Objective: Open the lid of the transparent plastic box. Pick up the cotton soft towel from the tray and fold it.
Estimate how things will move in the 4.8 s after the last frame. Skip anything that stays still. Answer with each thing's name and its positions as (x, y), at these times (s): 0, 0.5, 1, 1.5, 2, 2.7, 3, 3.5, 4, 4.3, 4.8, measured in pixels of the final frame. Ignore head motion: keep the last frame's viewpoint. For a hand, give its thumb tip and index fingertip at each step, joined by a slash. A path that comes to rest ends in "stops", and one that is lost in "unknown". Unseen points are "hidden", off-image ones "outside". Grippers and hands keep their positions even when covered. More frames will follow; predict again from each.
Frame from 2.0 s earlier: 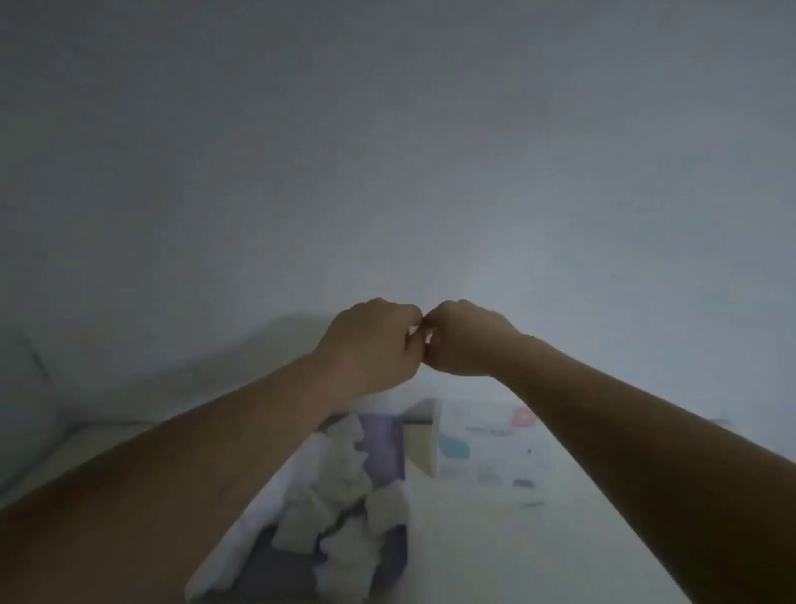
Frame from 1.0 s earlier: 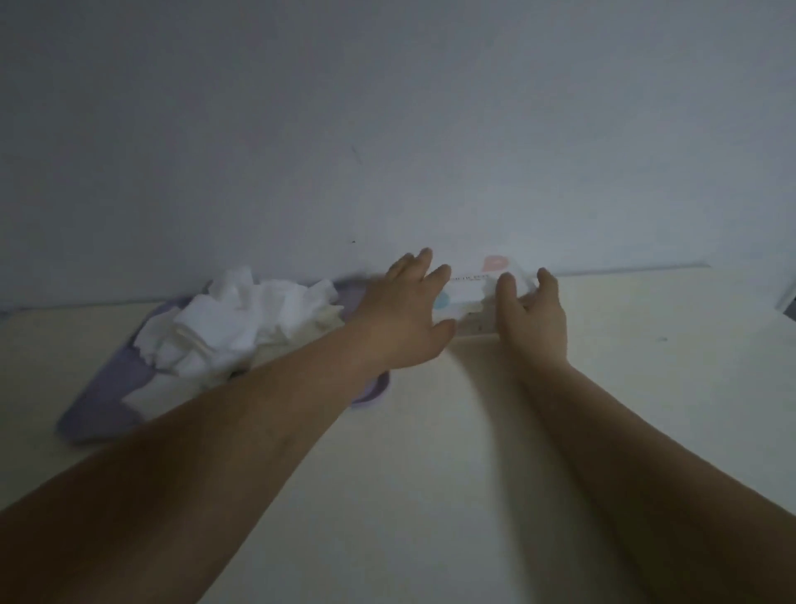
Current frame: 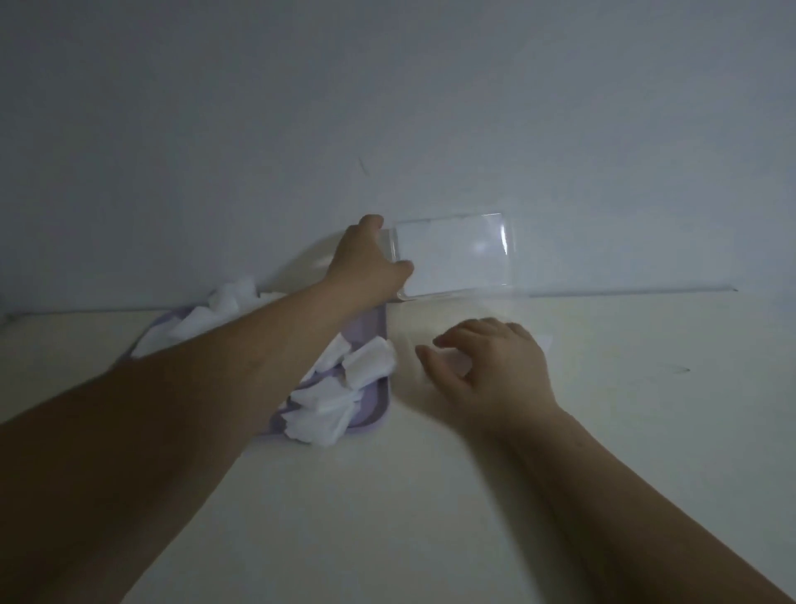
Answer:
transparent plastic box lid: (453, 254) (494, 296) stops
stack of white cotton towels: (369, 362) (371, 360) (368, 349) (380, 332) (370, 332) (375, 343) (375, 343) (380, 354) (387, 333) (383, 336) (367, 328)
left hand: (412, 264)/(383, 222) (357, 369)/(349, 369) (345, 371)/(342, 362) (351, 357)/(354, 367) (347, 342)/(349, 340) (356, 350)/(345, 327) (352, 345)/(343, 324) (350, 348)/(352, 346) (351, 346)/(352, 336) (361, 356)/(357, 326) (350, 347)/(354, 340)
right hand: (430, 346)/(444, 353) (419, 349)/(426, 326) (374, 335)/(393, 367) (382, 328)/(402, 307) (374, 356)/(367, 326) (371, 314)/(360, 340) (379, 308)/(361, 337) (377, 332)/(367, 358) (371, 354)/(369, 343) (373, 362)/(368, 344) (370, 351)/(354, 314)

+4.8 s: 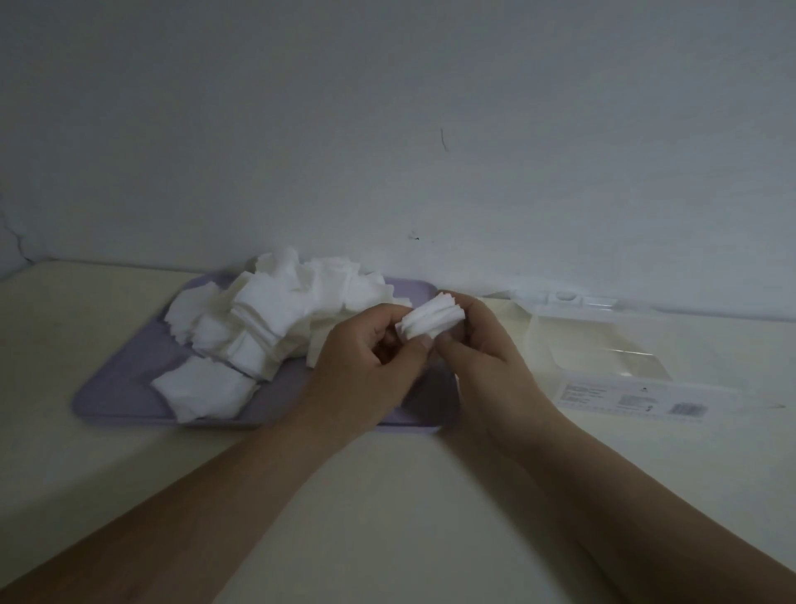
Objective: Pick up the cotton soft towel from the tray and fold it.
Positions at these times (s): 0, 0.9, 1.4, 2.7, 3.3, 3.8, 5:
stack of white cotton towels: (430, 319) (453, 325) (461, 325) (421, 340) (429, 330) stops
left hand: (422, 337)/(426, 330) (417, 378)/(382, 362) (408, 356)/(413, 343) (425, 343)/(407, 319) (412, 328)/(401, 322) (404, 326)/(394, 310) (430, 343)/(421, 313)
right hand: (442, 344)/(428, 301) (464, 324)/(472, 322) (471, 321)/(479, 319) (443, 340)/(433, 328) (451, 327)/(445, 319) (452, 338)/(442, 317) (452, 343)/(444, 329)

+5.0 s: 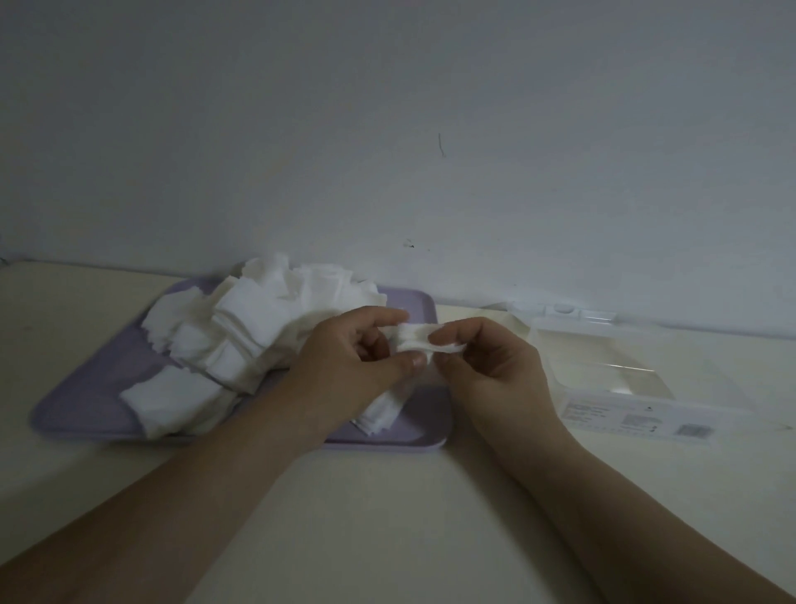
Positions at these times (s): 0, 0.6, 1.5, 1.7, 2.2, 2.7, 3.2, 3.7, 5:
stack of white cotton towels: (423, 340) (433, 344) (413, 346) (411, 354) (411, 347) (416, 346) (413, 346) (414, 335) (398, 353)
left hand: (424, 357)/(415, 324) (386, 361)/(381, 336) (390, 346)/(394, 332) (395, 348)/(401, 332) (396, 338)/(395, 328) (389, 337)/(393, 326) (398, 339)/(394, 329) (376, 315)/(376, 316) (400, 386)/(402, 353)
right hand: (447, 356)/(439, 342) (441, 351)/(446, 318) (433, 352)/(437, 331) (433, 355)/(431, 333) (408, 384)/(419, 324) (428, 375)/(435, 322) (407, 399)/(419, 324) (428, 375)/(437, 319) (427, 407)/(426, 314)

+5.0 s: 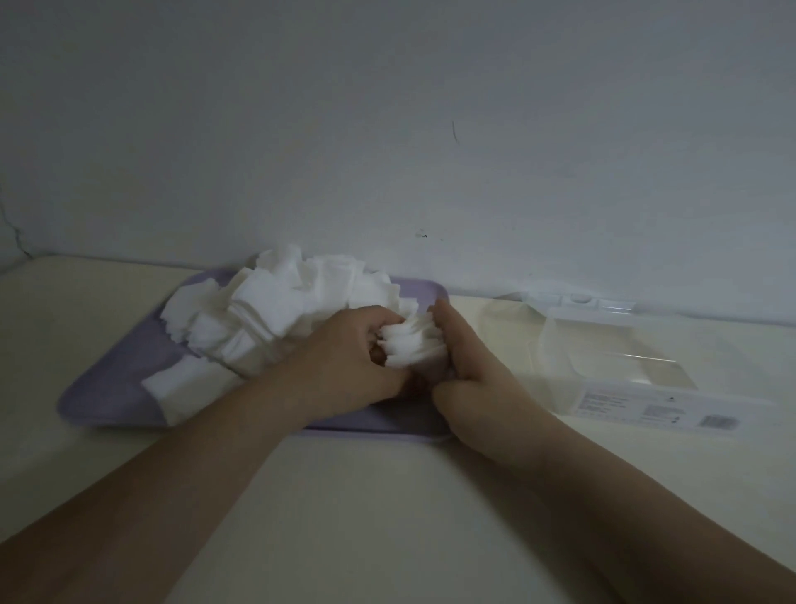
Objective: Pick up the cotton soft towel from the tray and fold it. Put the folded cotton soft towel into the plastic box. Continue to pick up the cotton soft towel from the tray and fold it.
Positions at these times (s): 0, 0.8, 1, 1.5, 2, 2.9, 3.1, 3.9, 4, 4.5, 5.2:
stack of white cotton towels: (413, 342) (418, 355) (426, 340) (546, 283) (582, 342) (540, 340) stops
stack of white cotton towels: hidden hidden hidden (340, 344) (340, 344) (340, 344) (340, 344) (393, 374) (390, 373) (394, 351) (423, 356)
left hand: (415, 376)/(416, 343) (413, 309)/(399, 353) (426, 365)/(410, 340) (513, 312)/(515, 313) (605, 358)/(579, 353) (567, 371)/(528, 336) (578, 377)/(526, 339) (373, 377)/(379, 372) (383, 368)/(362, 359) (404, 374)/(400, 338) (400, 375)/(412, 332)
right hand: (442, 397)/(441, 303) (435, 366)/(427, 322) (432, 356)/(442, 311) (546, 279)/(553, 283) (590, 354)/(618, 341) (537, 349)/(522, 302) (539, 343)/(521, 306) (441, 392)/(431, 389) (442, 396)/(433, 394) (410, 376)/(408, 375) (436, 351)/(441, 357)

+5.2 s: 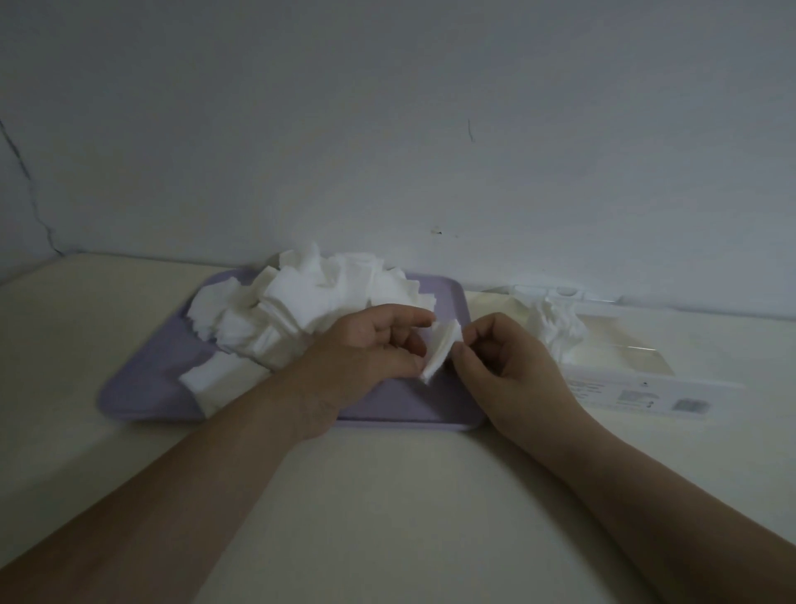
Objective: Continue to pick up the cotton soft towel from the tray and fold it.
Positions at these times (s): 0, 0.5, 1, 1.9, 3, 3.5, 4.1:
stack of white cotton towels: (440, 350) (438, 351) (432, 354) (439, 333) (449, 353) (448, 363) (455, 360)
left hand: (420, 367)/(430, 326) (420, 344)/(416, 343) (407, 337)/(414, 333) (417, 333)/(414, 331) (382, 301)/(371, 295) (374, 330)/(368, 298) (389, 331)/(383, 307)
right hand: (453, 345)/(459, 350) (456, 343)/(461, 350) (458, 358)/(444, 349) (445, 341)/(433, 331) (451, 339)/(437, 346) (448, 366)/(440, 327) (459, 366)/(453, 306)

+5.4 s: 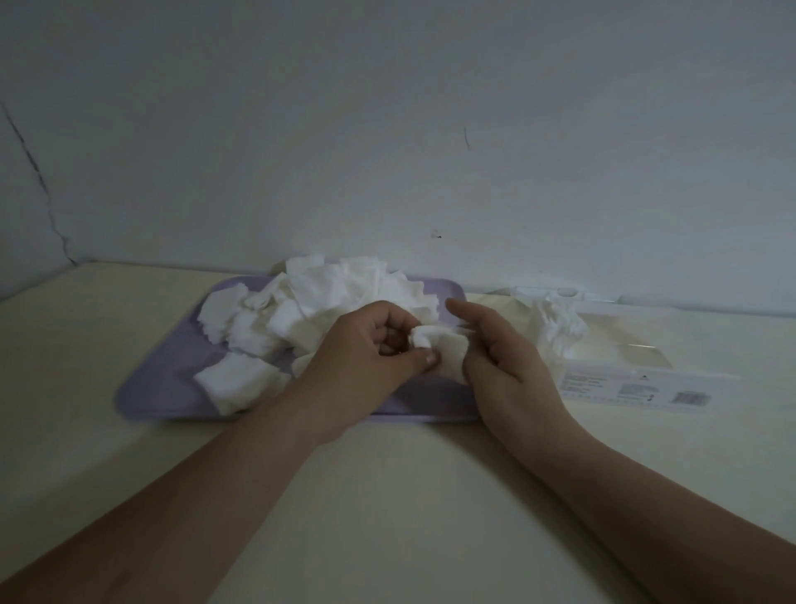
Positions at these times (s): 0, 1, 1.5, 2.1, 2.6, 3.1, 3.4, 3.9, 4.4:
stack of white cotton towels: (442, 350) (463, 339) (481, 327) (440, 355) (433, 354) (438, 354) (430, 356) (426, 352) (449, 345)
left hand: (434, 357)/(422, 334) (382, 326)/(385, 302) (412, 342)/(404, 325) (422, 365)/(434, 349) (419, 361)/(416, 347) (414, 355)/(405, 349) (415, 360)/(412, 346) (422, 371)/(429, 356) (366, 348)/(369, 326)
right hand: (467, 343)/(451, 302) (468, 350)/(465, 316) (485, 336)/(477, 318) (461, 362)/(451, 330) (427, 372)/(428, 333) (456, 362)/(433, 319) (448, 367)/(422, 329) (443, 395)/(422, 317) (446, 357)/(448, 340)

